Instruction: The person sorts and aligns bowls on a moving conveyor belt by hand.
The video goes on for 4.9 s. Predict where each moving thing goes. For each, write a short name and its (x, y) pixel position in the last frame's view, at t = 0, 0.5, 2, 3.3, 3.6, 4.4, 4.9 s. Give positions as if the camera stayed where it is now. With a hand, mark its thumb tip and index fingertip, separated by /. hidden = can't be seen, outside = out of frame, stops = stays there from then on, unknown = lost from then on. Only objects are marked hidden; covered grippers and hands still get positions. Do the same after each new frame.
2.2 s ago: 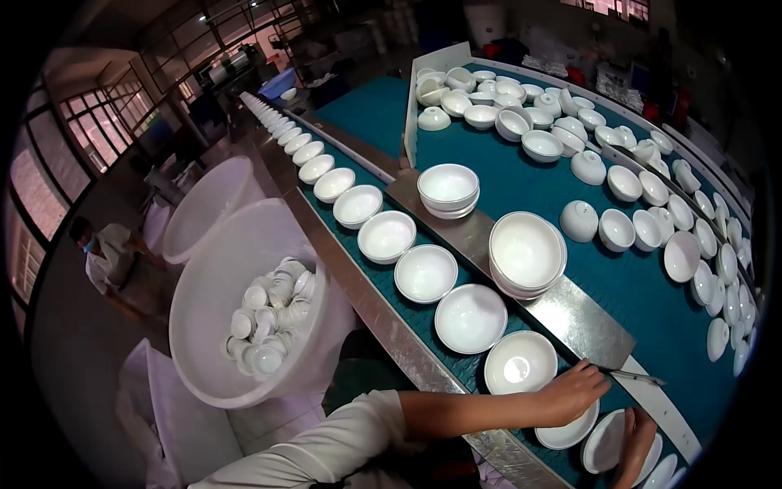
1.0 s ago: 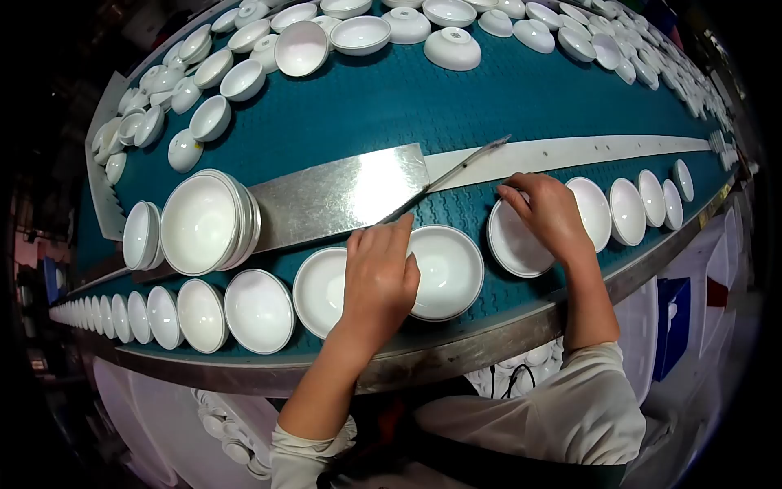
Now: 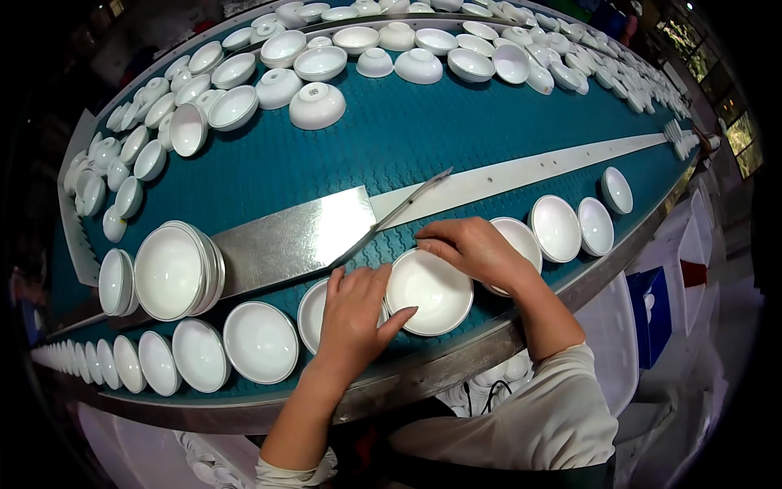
stack of white bowls: (176, 270) (176, 270) (176, 270) (611, 115) (622, 151) (634, 159) (630, 169)
wide white bowl: hidden hidden hidden (551, 154) (594, 139) (624, 173) (624, 173)
left hand: (405, 310)/(387, 264) (463, 273)/(448, 231) (576, 220)/(566, 190) (532, 154)/(509, 160) (575, 132)/(564, 138) (613, 174)/(607, 165) (618, 146)/(610, 134)
right hand: (422, 247)/(423, 243) (497, 201)/(498, 193) (573, 192)/(568, 181) (599, 95)/(587, 88) (621, 137)/(614, 135) (631, 147)/(626, 150) (572, 95)/(570, 76)

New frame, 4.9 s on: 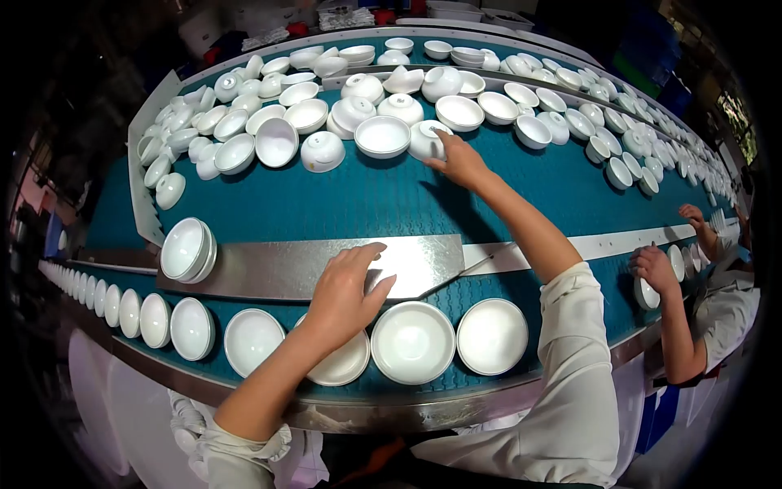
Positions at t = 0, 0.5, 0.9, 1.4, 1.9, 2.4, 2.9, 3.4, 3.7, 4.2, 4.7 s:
wide white bowl: (382, 137) (382, 138) (508, 191) (553, 308) (567, 313) stops
deep white bowl: (430, 142) (465, 160) (567, 175) (605, 287) (614, 276) (605, 295) stops
cream-white bowl: (459, 112) (459, 112) (459, 112) (459, 112) (459, 112) (459, 112) (459, 112) (418, 113) (437, 134) (398, 227) (398, 227)
left hand: (390, 278)/(380, 248) (374, 146)/(374, 162) (475, 196)/(472, 193) (526, 295)/(518, 298) (563, 294)/(561, 291) (576, 284)/(574, 275) (625, 288)/(628, 272) (634, 303)/(633, 298) (653, 302)/(650, 300) (647, 342)/(644, 347) (667, 323)/(666, 314)
right hand: (423, 164)/(435, 130) (454, 188)/(457, 143) (580, 164)/(563, 163) (614, 264)/(613, 268) (616, 252)/(610, 254) (619, 277)/(611, 263) (572, 182)/(557, 168) (449, 123)/(441, 122) (530, 135)/(510, 147) (644, 240)/(621, 229) (700, 257)/(693, 251)

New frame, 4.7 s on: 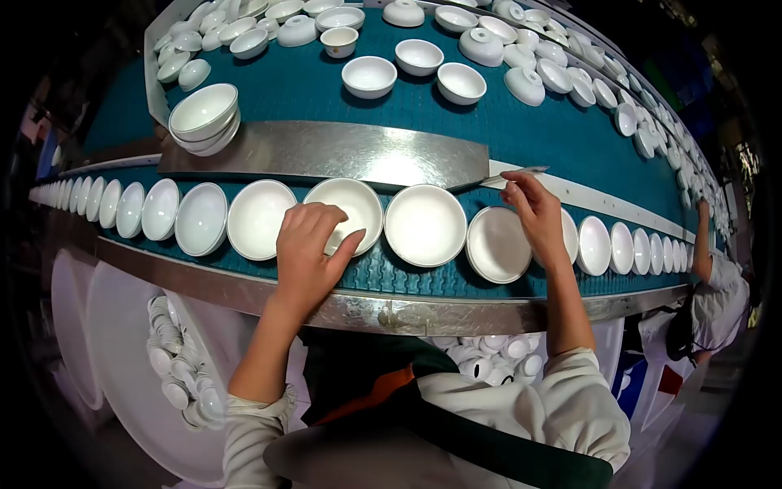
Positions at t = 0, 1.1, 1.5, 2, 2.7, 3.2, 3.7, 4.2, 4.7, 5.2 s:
left hand: (359, 236)/(344, 219) (533, 235)/(544, 215) (569, 252)/(574, 229) (607, 255)/(611, 235) (628, 256)/(630, 240) (643, 253)/(647, 237) (648, 253)/(654, 238) (653, 260)/(655, 249) (669, 263)/(672, 247) (675, 259)/(677, 246)
right hand: (511, 185)/(504, 175) (593, 214)/(591, 211) (609, 221)/(605, 217) (624, 229)/(620, 225) (643, 235)/(640, 233) (650, 241)/(647, 237) (661, 239)/(658, 234) (668, 241)/(666, 237) (674, 243)/(672, 240) (676, 247)/(674, 245)

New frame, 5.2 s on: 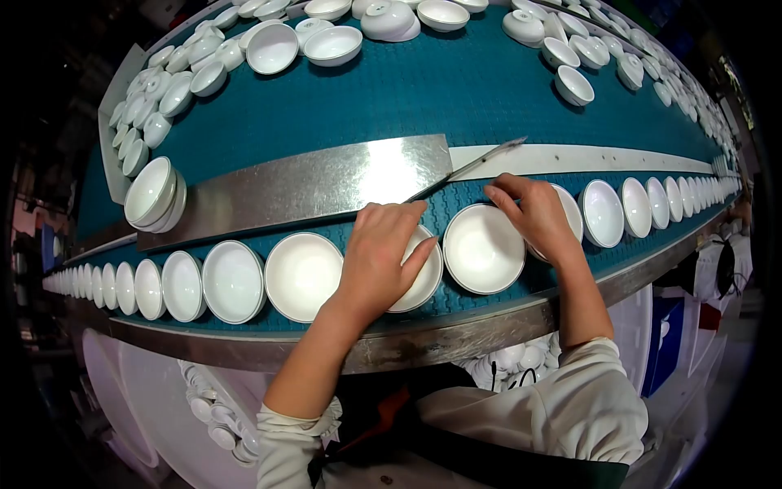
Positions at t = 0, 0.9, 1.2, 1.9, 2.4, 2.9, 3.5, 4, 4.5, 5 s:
left hand: (427, 242)/(422, 205) (516, 236)/(515, 202) (567, 217)/(569, 184) (606, 197)/(607, 176) (630, 203)/(628, 182) (637, 214)/(637, 196) (663, 210)/(661, 193) (676, 209)/(672, 189) (677, 197)/(678, 182) (669, 195)/(671, 181)
right hand: (490, 196)/(495, 194) (579, 178)/(577, 172) (594, 190)/(594, 190) (631, 182)/(627, 178) (647, 179)/(643, 176) (663, 174)/(659, 171) (675, 174)/(672, 171) (680, 176)/(676, 174) (674, 173)/(670, 173) (681, 177)/(678, 171)

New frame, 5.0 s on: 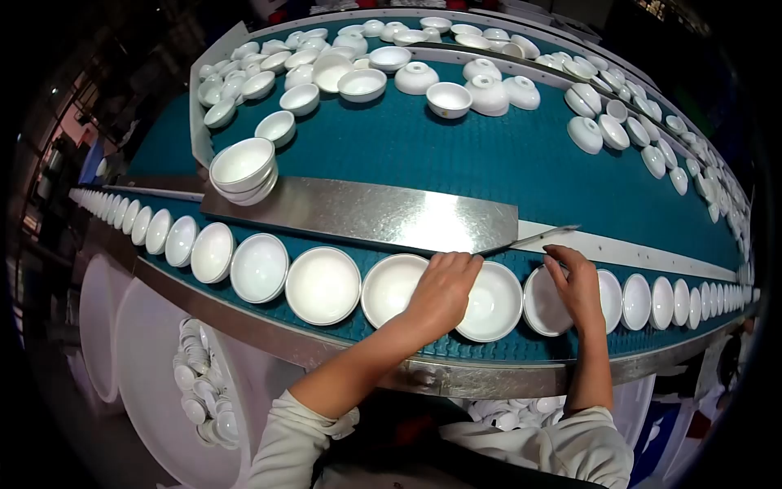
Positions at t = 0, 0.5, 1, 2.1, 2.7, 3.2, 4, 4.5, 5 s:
left hand: (461, 286)/(478, 259) (526, 306)/(528, 278) (577, 316)/(585, 287) (634, 307)/(646, 284) (653, 303)/(664, 286) (665, 307)/(671, 290) (684, 303)/(690, 287) (693, 310)/(694, 294) (706, 308)/(710, 293)
right hand: (547, 260)/(549, 248) (582, 267)/(581, 257) (615, 273)/(614, 269) (658, 279)/(656, 278) (678, 279)/(676, 280) (690, 280)/(687, 276) (700, 285)/(698, 281) (709, 284)/(707, 280) (713, 288)/(711, 286)

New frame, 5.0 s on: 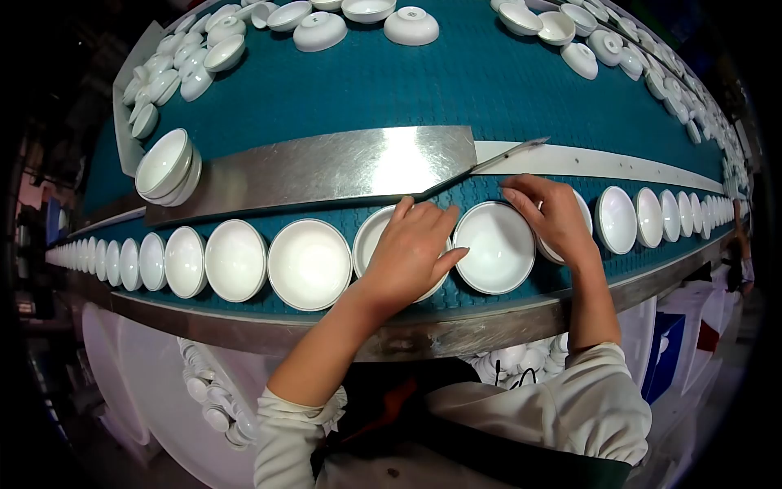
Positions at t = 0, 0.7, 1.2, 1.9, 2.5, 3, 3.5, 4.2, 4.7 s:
left hand: (457, 248)/(459, 208) (526, 202)/(527, 176) (585, 224)/(587, 192) (622, 215)/(626, 192) (634, 210)/(639, 189) (651, 222)/(649, 206) (680, 225)/(678, 203) (687, 221)/(687, 202) (698, 216)/(700, 200)
right hand: (508, 194)/(509, 190) (578, 188)/(577, 185) (608, 192)/(609, 192) (642, 188)/(638, 183) (660, 191)/(657, 189) (674, 188)/(671, 184) (685, 193)/(681, 190) (696, 198)/(691, 196) (698, 210)/(696, 201)

